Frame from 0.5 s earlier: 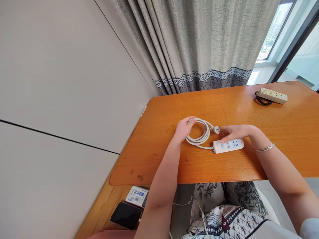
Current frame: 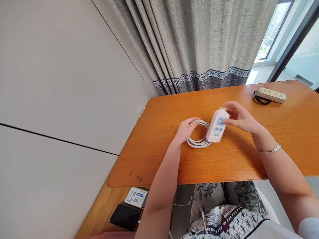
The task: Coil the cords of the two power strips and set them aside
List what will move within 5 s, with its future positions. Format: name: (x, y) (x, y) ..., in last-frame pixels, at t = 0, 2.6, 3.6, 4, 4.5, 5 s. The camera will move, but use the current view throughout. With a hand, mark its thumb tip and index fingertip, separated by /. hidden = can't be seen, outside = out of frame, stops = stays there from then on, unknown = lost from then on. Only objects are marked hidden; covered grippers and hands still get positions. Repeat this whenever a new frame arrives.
white power strip with blue sockets and white cord: (217, 126) (292, 116) stops
right hand: (222, 123)/(220, 108) (295, 110)/(306, 111) (213, 137)/(211, 130) stops

